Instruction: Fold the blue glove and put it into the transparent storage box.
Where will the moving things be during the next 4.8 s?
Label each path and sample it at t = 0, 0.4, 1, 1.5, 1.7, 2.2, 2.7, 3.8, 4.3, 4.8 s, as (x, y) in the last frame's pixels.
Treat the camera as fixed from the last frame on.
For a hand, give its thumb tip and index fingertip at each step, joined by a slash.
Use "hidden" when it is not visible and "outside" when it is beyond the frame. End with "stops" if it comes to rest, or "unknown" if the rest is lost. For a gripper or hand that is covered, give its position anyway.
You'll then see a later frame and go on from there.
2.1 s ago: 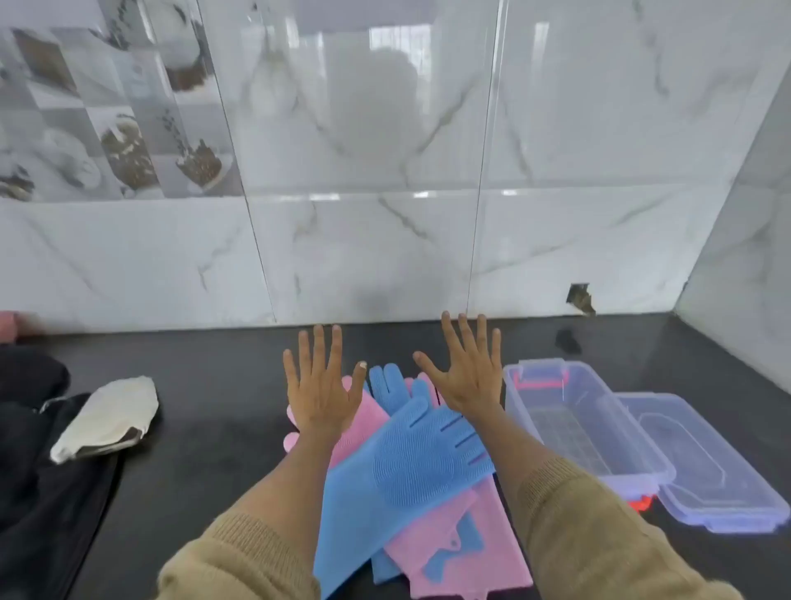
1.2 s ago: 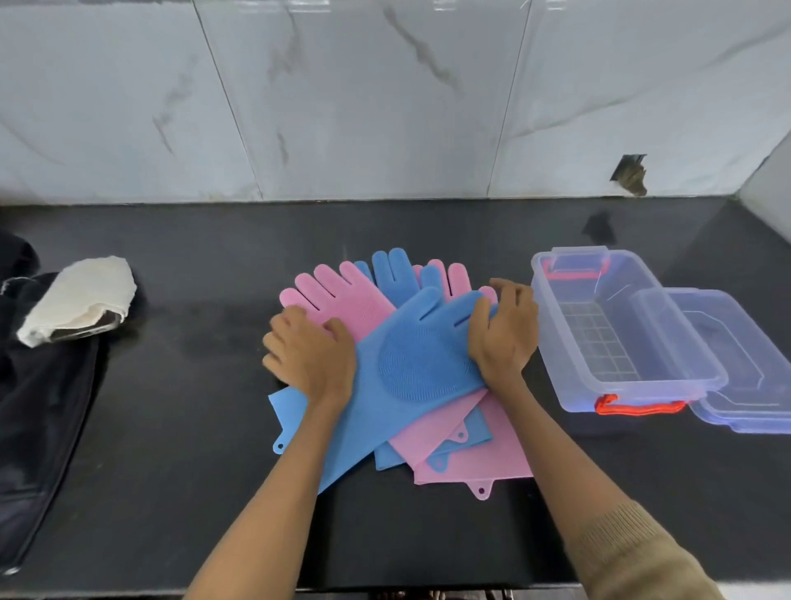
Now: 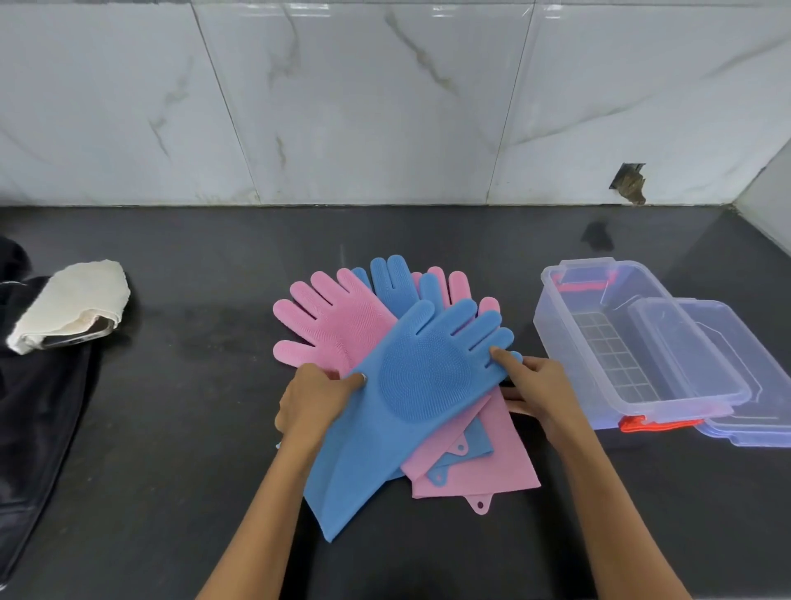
blue silicone glove: (395, 406) (401, 405) (394, 411) (229, 423) (166, 425) (199, 435) (206, 428) (194, 439) (195, 438) (255, 439)
blue silicone glove: (395, 288) (395, 288) (394, 290) (242, 302) (190, 301) (195, 304) (198, 305) (220, 314) stops
pink silicone glove: (350, 332) (352, 332) (347, 335) (174, 352) (119, 355) (133, 361) (128, 355) (198, 393) stops
pink silicone glove: (497, 433) (498, 433) (500, 435) (336, 436) (272, 440) (316, 419) (311, 420) (300, 372) stops
left hand: (362, 372)/(336, 394) (385, 366)/(367, 368) (386, 377)/(368, 374) (212, 399)/(214, 388) (151, 405)/(129, 409) (170, 411)/(158, 396) (130, 391)/(31, 341) (367, 363)/(343, 322) (324, 358)/(302, 350) (353, 342)/(360, 361)
right hand: (489, 347)/(492, 365) (480, 358)/(479, 351) (479, 357)/(480, 347) (308, 362)/(321, 336) (248, 364)/(269, 335) (284, 348)/(311, 344) (300, 350)/(325, 347) (448, 369)/(448, 367) (464, 372)/(460, 372) (460, 369)/(456, 369)

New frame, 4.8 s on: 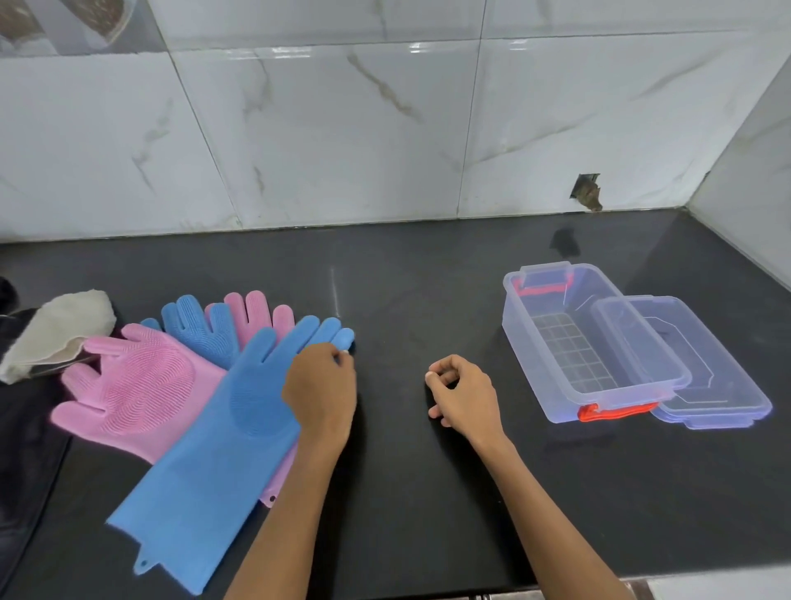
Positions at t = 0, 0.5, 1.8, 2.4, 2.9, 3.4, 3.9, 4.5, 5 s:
blue silicone glove: (235, 448) (376, 408) (504, 393) (494, 376) stops
blue silicone glove: (204, 334) (204, 334) (204, 334) (204, 334) (204, 334) (200, 349) (235, 321) (369, 379) (374, 383)
pink silicone glove: (151, 396) (151, 396) (151, 396) (151, 396) (151, 396) (166, 416) (195, 414) stops
left hand: (330, 353)/(337, 372) (459, 324)/(459, 339) (458, 344)/(441, 343) (379, 347)/(366, 328) (273, 417)/(255, 425) (279, 438)/(261, 444) (274, 406)/(275, 413) (423, 445)/(414, 447) (440, 447)/(432, 447)
right hand: (433, 373)/(429, 374) (453, 373)/(451, 363) (529, 341)/(533, 342) (468, 325)/(465, 324) (256, 346)/(259, 359) (216, 339)/(211, 345) (248, 257)/(242, 264) (404, 326)/(410, 308) (414, 324)/(418, 316)

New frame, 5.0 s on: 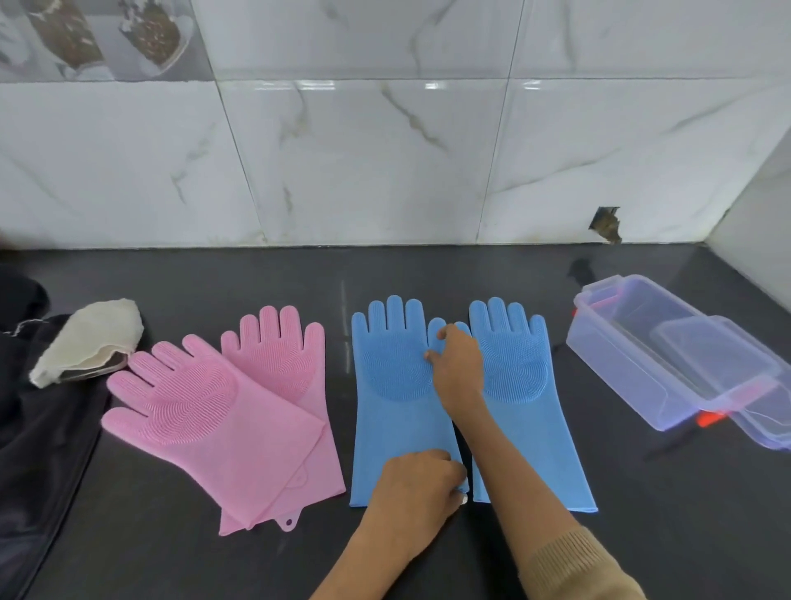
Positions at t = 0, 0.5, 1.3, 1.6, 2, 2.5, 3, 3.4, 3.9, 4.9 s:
blue silicone glove: (519, 406) (519, 406) (519, 406) (519, 406) (525, 405) (525, 405) (426, 357) (409, 398) (408, 406) (410, 415)
blue silicone glove: (398, 406) (408, 402) (408, 402) (408, 402) (408, 402) (408, 402) (408, 402) (415, 497) (415, 504) (416, 514)
left hand: (460, 475)/(451, 474) (464, 444)/(453, 454) (420, 410)/(416, 420) (415, 404)/(414, 412) (473, 392)/(466, 385) (504, 377)/(483, 342) (397, 335)/(394, 289) (366, 382)/(356, 376) (364, 390)/(360, 394) (363, 390)/(356, 396)
right hand: (434, 348)/(439, 340) (464, 375)/(474, 364) (455, 375)/(453, 376) (472, 386)/(468, 386) (534, 384)/(570, 371) (519, 360)/(515, 352) (448, 324)/(446, 295) (439, 371)/(444, 375) (446, 383)/(449, 384) (449, 390)/(450, 394)

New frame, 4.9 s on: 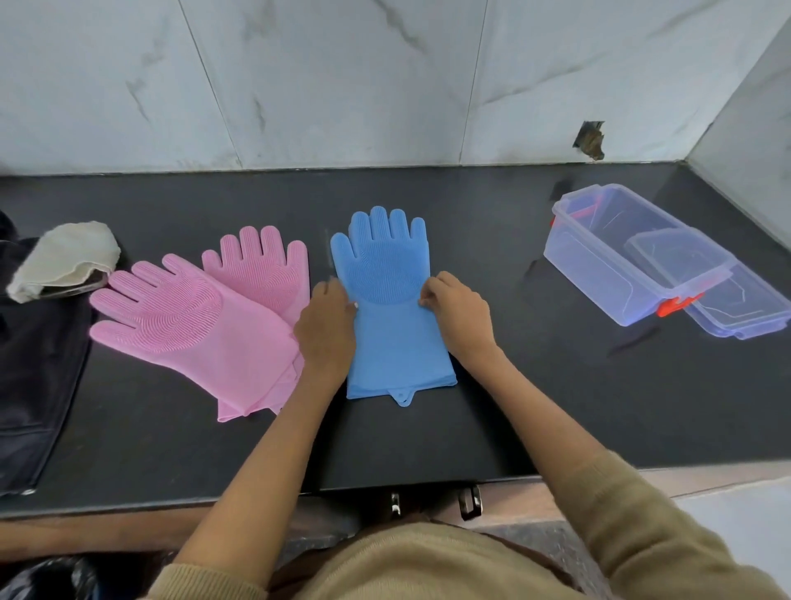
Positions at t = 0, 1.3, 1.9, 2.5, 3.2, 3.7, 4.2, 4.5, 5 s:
blue silicone glove: (392, 309) (407, 334) (390, 285) (388, 283) (384, 293) (422, 294) (612, 211) (659, 217) (615, 246)
blue silicone glove: (398, 387) (416, 369) (390, 286) (388, 284) (384, 295) (423, 297) (612, 215) (659, 221) (615, 250)
transparent storage box with red latches: (633, 254) (633, 254) (633, 254) (633, 254) (633, 254) (633, 254) (633, 254) (633, 254) (600, 277)
left hand: (347, 298)/(341, 304) (368, 359)/(361, 355) (355, 285)/(349, 316) (360, 285)/(330, 302) (353, 272)/(344, 283) (392, 271)/(377, 276) (582, 191)/(558, 199) (629, 195)/(599, 206) (589, 217)/(562, 207)
right hand: (430, 298)/(431, 301) (442, 346)/(442, 341) (431, 269)/(440, 306) (418, 275)/(439, 283) (421, 258)/(418, 279) (464, 265)/(460, 279) (672, 172)/(666, 190) (711, 181)/(696, 204) (646, 227)/(656, 229)

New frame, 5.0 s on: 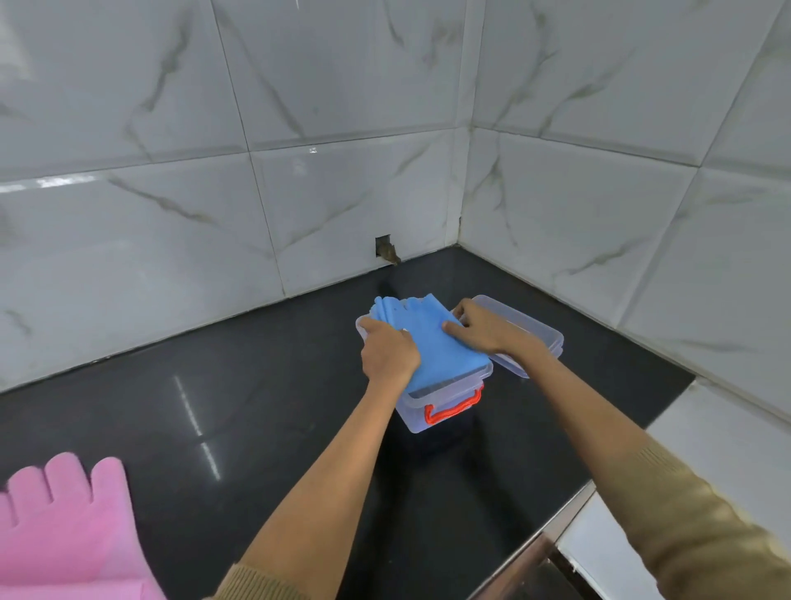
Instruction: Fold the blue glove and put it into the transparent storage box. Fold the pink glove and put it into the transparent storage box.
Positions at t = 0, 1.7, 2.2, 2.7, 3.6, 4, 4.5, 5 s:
blue silicone glove: (430, 340) (416, 349) (429, 354) stops
pink silicone glove: (74, 591) (74, 591) (74, 591) (74, 591) outside outside (129, 524) (305, 458)
transparent storage box with red latches: (426, 377) (426, 360) (430, 355) stops
left hand: (399, 328)/(377, 324) (410, 348)/(382, 326) (345, 356)/(328, 322) (133, 527)/(78, 499) outside outside (219, 514)/(226, 511) (165, 431)/(171, 443)
right hand: (443, 319)/(452, 316) (429, 365)/(415, 326) (363, 337)/(365, 331) (192, 469)/(184, 469) outside outside (172, 421)/(176, 427) (319, 383)/(330, 391)

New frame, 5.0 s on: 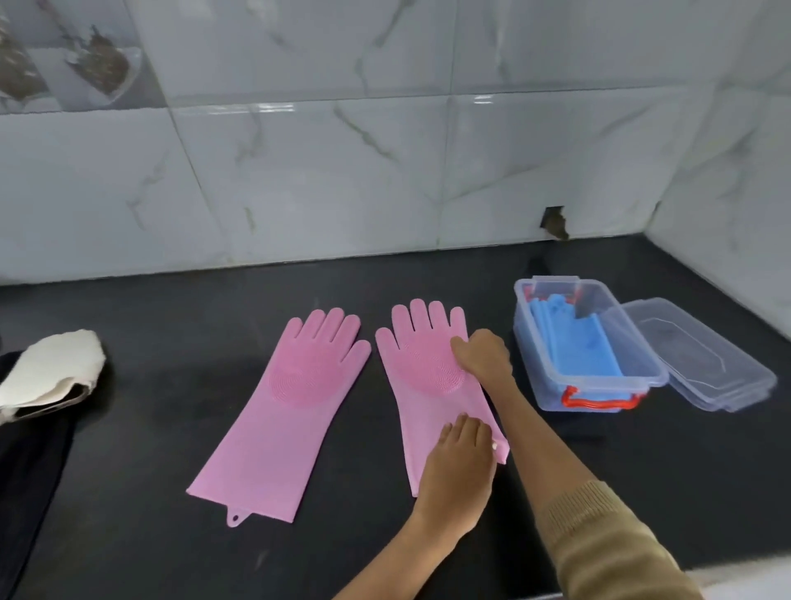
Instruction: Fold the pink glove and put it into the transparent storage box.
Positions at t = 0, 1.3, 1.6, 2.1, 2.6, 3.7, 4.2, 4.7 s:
pink silicone glove: (439, 393) (452, 397) (452, 397) (445, 398) (418, 401) (340, 403) (334, 411) (334, 411)
pink silicone glove: (287, 414) (307, 415) (305, 415) (299, 416) (327, 412) (345, 504) stops
left hand: (333, 329)/(334, 340) (263, 409)/(257, 410) (320, 381)/(310, 369) (343, 385)/(346, 391) (367, 361)/(383, 391) (312, 401)/(319, 363) (286, 404)/(290, 410) (291, 410)/(288, 420)
right hand: (457, 334)/(465, 345) (348, 365)/(350, 367) (384, 371)/(399, 367) (389, 371)/(391, 381) (379, 358)/(374, 368) (365, 367)/(359, 350) (374, 393)/(379, 404) (367, 400)/(379, 410)

